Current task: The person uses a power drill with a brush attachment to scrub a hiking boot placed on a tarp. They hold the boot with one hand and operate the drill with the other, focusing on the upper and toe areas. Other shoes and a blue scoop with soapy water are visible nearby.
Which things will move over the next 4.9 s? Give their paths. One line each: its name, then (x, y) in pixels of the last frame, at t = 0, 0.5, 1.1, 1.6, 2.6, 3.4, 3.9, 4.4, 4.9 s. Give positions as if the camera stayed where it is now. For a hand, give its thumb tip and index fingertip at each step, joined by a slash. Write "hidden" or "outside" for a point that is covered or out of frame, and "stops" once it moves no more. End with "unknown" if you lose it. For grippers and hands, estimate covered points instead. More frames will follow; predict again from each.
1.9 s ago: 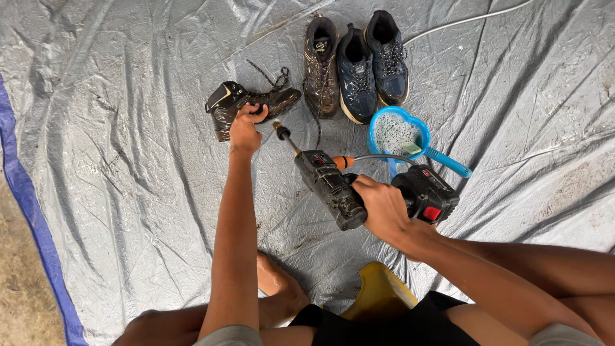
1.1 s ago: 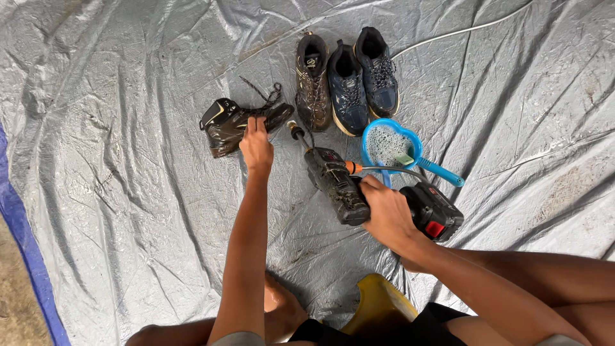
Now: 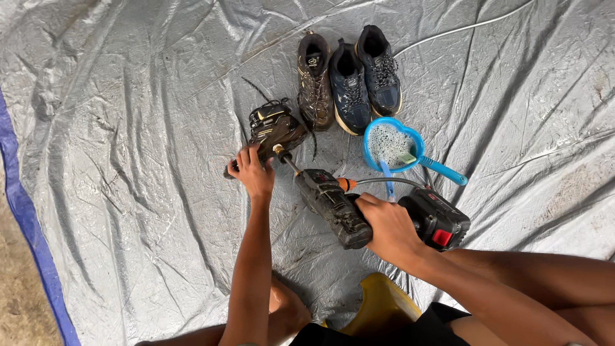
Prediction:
dark brown hiking boot: (269, 137) (270, 125) (275, 135) (267, 128) (269, 130) (265, 123) stops
black cordless drill-style pressure washer: (357, 206) (360, 203) (373, 200) (371, 202) (371, 206) (356, 225) (358, 220) (354, 216) (355, 207)
left hand: (273, 160)/(259, 146) (268, 143)/(263, 137) (284, 159)/(271, 149) (275, 150)/(264, 142) (273, 155)/(269, 152) (267, 148)/(262, 140) (267, 151)/(264, 141) (268, 151)/(263, 142) (264, 146)/(261, 139)
right hand: (365, 227)/(360, 220) (373, 227)/(365, 216) (388, 228)/(378, 214) (374, 222)/(377, 216) (367, 225)/(377, 221) (352, 243)/(361, 238) (354, 238)/(362, 234) (357, 235)/(362, 231) (371, 223)/(366, 219)

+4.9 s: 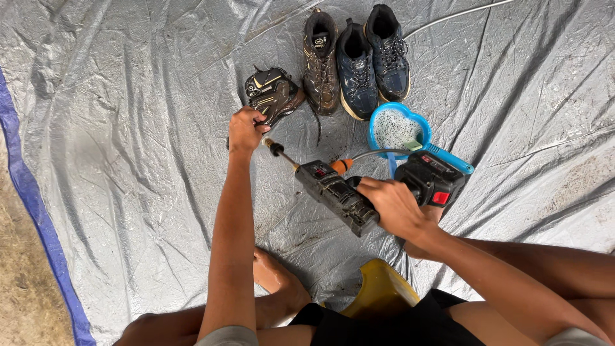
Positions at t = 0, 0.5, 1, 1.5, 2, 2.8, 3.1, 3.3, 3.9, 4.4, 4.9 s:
black cordless drill-style pressure washer: (358, 191) (373, 182) (375, 184) (383, 180) (382, 180) (382, 178) (382, 178) (383, 177) (373, 183) (360, 200) (354, 204)
right hand: (375, 208)/(370, 204) (390, 200)/(382, 193) (394, 202)/(382, 194) (392, 196)/(390, 192) (396, 197)/(385, 186) (402, 193)/(384, 186) (404, 194)/(386, 188) (404, 194)/(386, 186) (387, 200)/(381, 195) (378, 215)/(366, 210) (368, 221)/(362, 216)

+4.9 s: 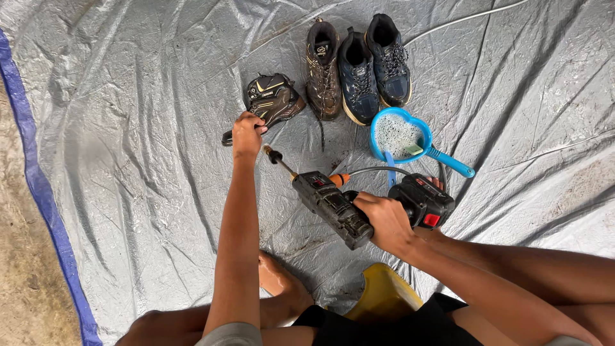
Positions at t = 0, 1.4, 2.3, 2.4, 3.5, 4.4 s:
black cordless drill-style pressure washer: (354, 205) (373, 189) (361, 199) (362, 199) (345, 213) (346, 214)
right hand: (367, 221)/(361, 216) (381, 205)/(376, 198) (364, 214)/(363, 211) (365, 214)/(365, 210) (355, 228)/(352, 223) (354, 225)/(350, 222)

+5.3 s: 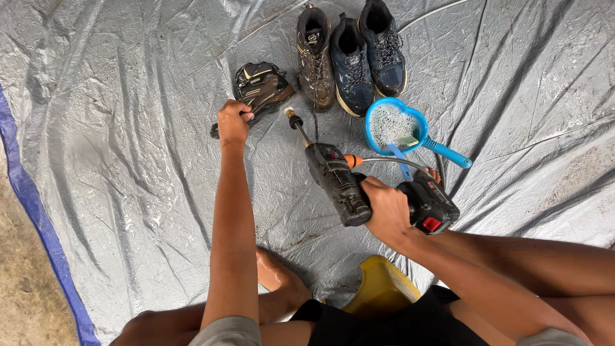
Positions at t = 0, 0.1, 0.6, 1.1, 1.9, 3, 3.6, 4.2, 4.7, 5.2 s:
black cordless drill-style pressure washer: (361, 188) (363, 187) (350, 197) (344, 202) (341, 205) (343, 202) (340, 199) (329, 188) (332, 188) (347, 186)
right hand: (361, 201)/(365, 200) (362, 198)/(366, 199) (353, 209)/(355, 208) (348, 215)/(350, 214) (349, 219)/(345, 218) (347, 216)/(348, 215) (345, 212)/(345, 211) (338, 203)/(334, 198) (339, 203)/(335, 198) (357, 202)/(350, 194)

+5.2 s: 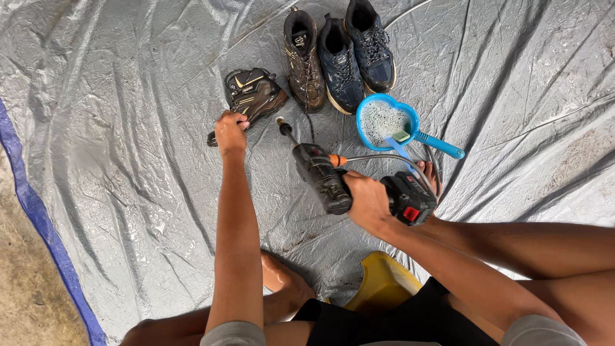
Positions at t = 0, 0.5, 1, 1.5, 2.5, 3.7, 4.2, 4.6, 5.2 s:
dark brown hiking boot: (250, 102) (251, 101) (252, 101) (248, 105) (279, 126) (251, 122) (255, 115) (255, 115) (245, 115)
black cordless drill-style pressure washer: (343, 184) (348, 183) (354, 184) (358, 173) (357, 173) (339, 197) (341, 200) (346, 199) (347, 196)
left hand: (248, 122)/(247, 121) (247, 120)/(246, 119) (249, 122)/(247, 120) (280, 116)/(270, 79) (268, 116)/(250, 94) (257, 142)/(252, 122) (262, 124)/(257, 112) (259, 128)/(256, 113) (262, 123)/(255, 120)
right hand: (354, 199)/(347, 192) (351, 197)/(350, 193) (358, 200)/(358, 196) (370, 194)/(364, 187) (369, 192)/(363, 187) (359, 230)/(342, 206) (359, 223)/(344, 206) (367, 221)/(350, 203) (365, 220)/(350, 203)

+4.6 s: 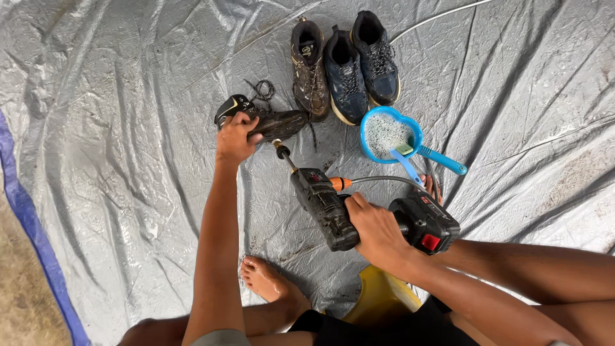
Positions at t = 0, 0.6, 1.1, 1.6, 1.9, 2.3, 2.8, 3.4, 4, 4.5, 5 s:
black cordless drill-style pressure washer: (348, 211) (349, 209) (347, 209) (344, 211) (346, 208) (338, 220) (336, 220) (357, 201) (359, 196) (373, 181) (362, 188)
left hand: (261, 136)/(258, 121) (265, 131)/(257, 127) (259, 124)/(260, 125) (258, 122)/(258, 124) (256, 125)/(259, 125) (257, 125)/(259, 126) (258, 125)/(259, 126) (256, 124)/(259, 125) (261, 135)/(258, 124) stops
right hand: (368, 235)/(351, 217) (366, 234)/(352, 216) (360, 230)/(348, 215) (356, 228)/(345, 214) (362, 228)/(348, 214) (354, 238)/(340, 223) (353, 245)/(340, 231) (373, 227)/(359, 210) (368, 219)/(359, 203) (386, 207)/(368, 184) (381, 213)/(359, 183)

